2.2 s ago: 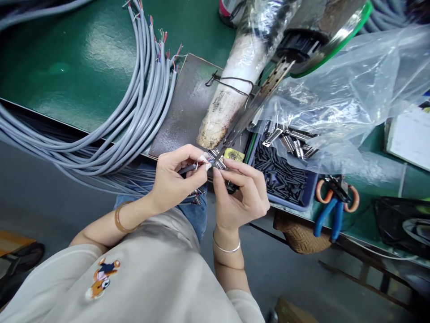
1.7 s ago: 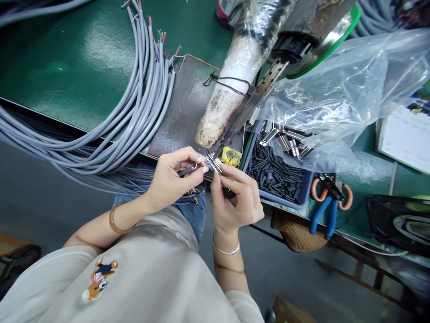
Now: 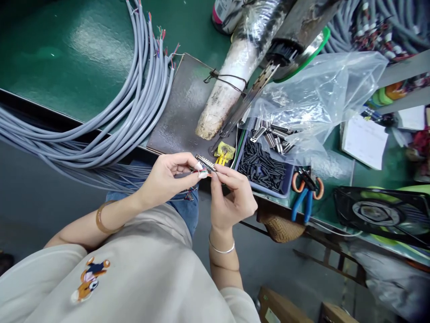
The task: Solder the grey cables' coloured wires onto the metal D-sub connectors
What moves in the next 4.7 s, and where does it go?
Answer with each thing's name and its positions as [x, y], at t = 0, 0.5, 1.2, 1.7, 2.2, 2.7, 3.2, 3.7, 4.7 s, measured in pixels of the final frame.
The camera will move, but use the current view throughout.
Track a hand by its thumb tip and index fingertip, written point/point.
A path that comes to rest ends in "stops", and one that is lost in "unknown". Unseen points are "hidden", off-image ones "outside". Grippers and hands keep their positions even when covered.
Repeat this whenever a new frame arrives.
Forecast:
grey cable with metal D-sub connector: [206, 164] [207, 151] [208, 148] [207, 155] [206, 153] [209, 149] [212, 150] [208, 157] [203, 172]
thin solder wire: [232, 161] [216, 163] [211, 160] hidden hidden hidden [217, 158] hidden hidden
left hand: [211, 178]/[199, 174] [206, 161]/[197, 160] [211, 155]/[198, 155] [220, 167]/[202, 161] [207, 161]/[197, 158] [207, 156]/[201, 155] [212, 157]/[200, 154] [207, 165]/[200, 158] [189, 176]/[186, 172]
right hand: [213, 175]/[215, 176] [212, 168]/[213, 172] [209, 165]/[211, 170] [211, 168]/[214, 172] [213, 169]/[215, 170] [213, 162]/[215, 164] [213, 163]/[216, 169] [213, 168]/[216, 170] unknown

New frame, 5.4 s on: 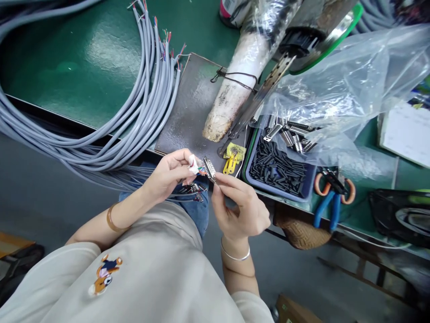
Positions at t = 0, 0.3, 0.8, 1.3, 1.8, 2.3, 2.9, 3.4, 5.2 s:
grey cable with metal D-sub connector: [208, 170] [213, 161] [218, 154] [218, 153] [217, 156] [218, 152] [218, 153] [218, 152] [217, 167]
left hand: [201, 172]/[191, 168] [212, 171]/[198, 165] [214, 162]/[205, 159] [218, 156]/[207, 156] [218, 165]/[207, 166] [214, 159]/[209, 158] [218, 160]/[208, 159] [217, 159]/[209, 160] [209, 175]/[208, 175]
right hand: [212, 184]/[213, 188] [218, 175]/[219, 178] [222, 170]/[224, 175] [221, 167]/[223, 174] [221, 170]/[224, 173] [222, 167]/[224, 171] [220, 169]/[224, 175] [221, 166]/[224, 169] [250, 200]/[272, 199]

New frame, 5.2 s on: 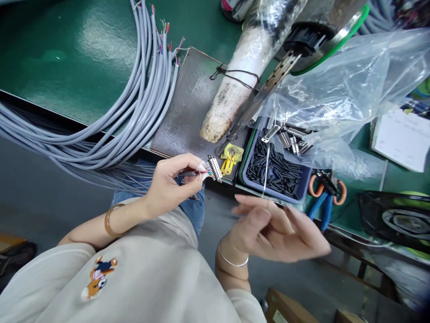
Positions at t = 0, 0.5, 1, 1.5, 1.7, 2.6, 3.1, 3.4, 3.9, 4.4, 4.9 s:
grey cable with metal D-sub connector: [214, 169] [215, 181] [216, 187] [216, 187] [216, 186] [217, 177] [217, 178] [215, 182] [220, 189] [208, 172] [208, 170]
left hand: [206, 177]/[204, 177] [215, 188]/[200, 179] [209, 183]/[200, 177] [205, 184]/[198, 178] [207, 188]/[197, 179] [204, 187]/[204, 187] [204, 187]/[206, 191] [206, 190]/[204, 189] [208, 193]/[208, 195] [206, 179]/[199, 175] [194, 185]/[191, 182]
right hand: [246, 203]/[269, 203] [214, 195]/[218, 201] [222, 182]/[226, 189] [222, 179]/[225, 186] [222, 180]/[225, 186] [225, 190]/[231, 196] [225, 190]/[231, 197] [219, 194]/[226, 198] [233, 181]/[236, 186] [212, 182]/[209, 174] [209, 192]/[209, 182]

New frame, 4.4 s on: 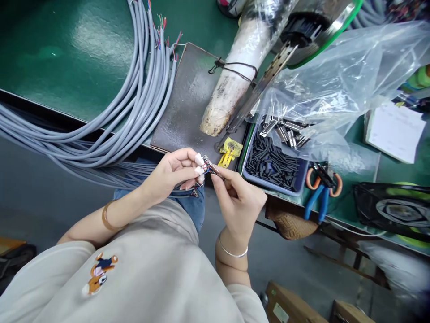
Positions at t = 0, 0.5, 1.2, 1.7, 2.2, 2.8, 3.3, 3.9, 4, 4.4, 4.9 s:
grey cable with metal D-sub connector: [209, 166] [209, 164] [219, 164] [213, 156] [214, 160] [214, 150] [218, 148] [217, 147] [217, 147] [215, 148] [215, 164]
thin solder wire: hidden hidden hidden hidden hidden hidden [224, 158] [222, 156] [222, 156] [239, 139] [255, 169]
left hand: [207, 173]/[200, 169] [195, 179]/[192, 176] [219, 184]/[205, 173] [215, 165]/[201, 162] [217, 172]/[202, 167] [213, 158]/[204, 155] [214, 156]/[206, 153] [215, 156]/[206, 154] [215, 156]/[206, 154] [214, 156]/[203, 154] [204, 176]/[205, 178]
right hand: [213, 176]/[210, 168] [210, 185]/[210, 175] [243, 175]/[234, 182] [222, 173]/[223, 174] [236, 171]/[238, 175] [218, 168]/[219, 174] [221, 164]/[223, 171] [219, 162]/[221, 169] [219, 161]/[221, 167] [216, 164]/[218, 171] [214, 194]/[218, 187]

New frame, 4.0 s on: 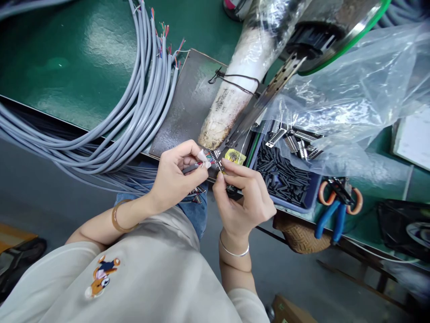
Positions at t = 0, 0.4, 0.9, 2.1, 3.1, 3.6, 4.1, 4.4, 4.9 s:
grey cable with metal D-sub connector: [216, 160] [214, 161] [213, 177] [205, 195] [215, 197] [216, 196] [216, 188] [208, 181] [210, 169]
thin solder wire: [221, 169] [240, 153] [256, 187] hidden hidden hidden hidden [254, 176] [239, 171]
black heat-shrink sleeve: hidden hidden hidden hidden [224, 192] [228, 197] [200, 192] [186, 189] [185, 182]
left hand: [213, 169]/[203, 167] [212, 170]/[200, 167] [202, 189]/[202, 192] [208, 200]/[196, 191] [211, 203]/[207, 202] [206, 192]/[206, 188] [213, 208]/[211, 213] [215, 196]/[201, 187] [211, 184]/[201, 181]
right hand: [218, 174]/[219, 182] [214, 177]/[216, 186] [211, 209]/[215, 202] [270, 171]/[274, 174] [225, 190]/[220, 196] [226, 195]/[228, 180] [225, 189]/[219, 181] [265, 210]/[275, 196] [217, 185]/[220, 188]

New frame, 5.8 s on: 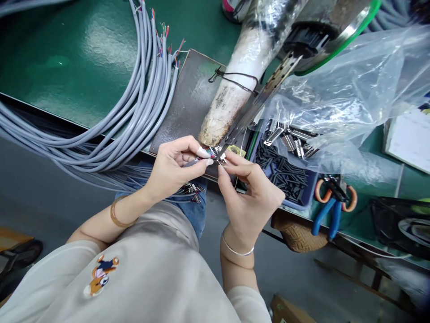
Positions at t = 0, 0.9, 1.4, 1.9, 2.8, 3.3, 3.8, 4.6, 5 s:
grey cable with metal D-sub connector: [216, 155] [212, 156] [210, 161] [216, 157] [213, 158] [212, 174] [209, 188] [213, 200] [209, 201]
thin solder wire: [220, 161] [241, 165] [255, 168] hidden hidden hidden hidden hidden hidden
black heat-shrink sleeve: [192, 162] [199, 161] hidden hidden hidden [191, 184] [188, 195] hidden hidden
left hand: [221, 164]/[204, 160] [214, 167]/[202, 164] [211, 172]/[198, 168] [215, 167]/[202, 159] [213, 168]/[201, 166] [206, 186]/[204, 186] [200, 197]/[201, 199] [197, 203]/[201, 206] [196, 205]/[195, 205]
right hand: [221, 169]/[220, 172] [217, 170]/[215, 178] [253, 192]/[254, 181] [221, 171]/[223, 174] [218, 171]/[219, 175] [229, 184]/[231, 185] unknown

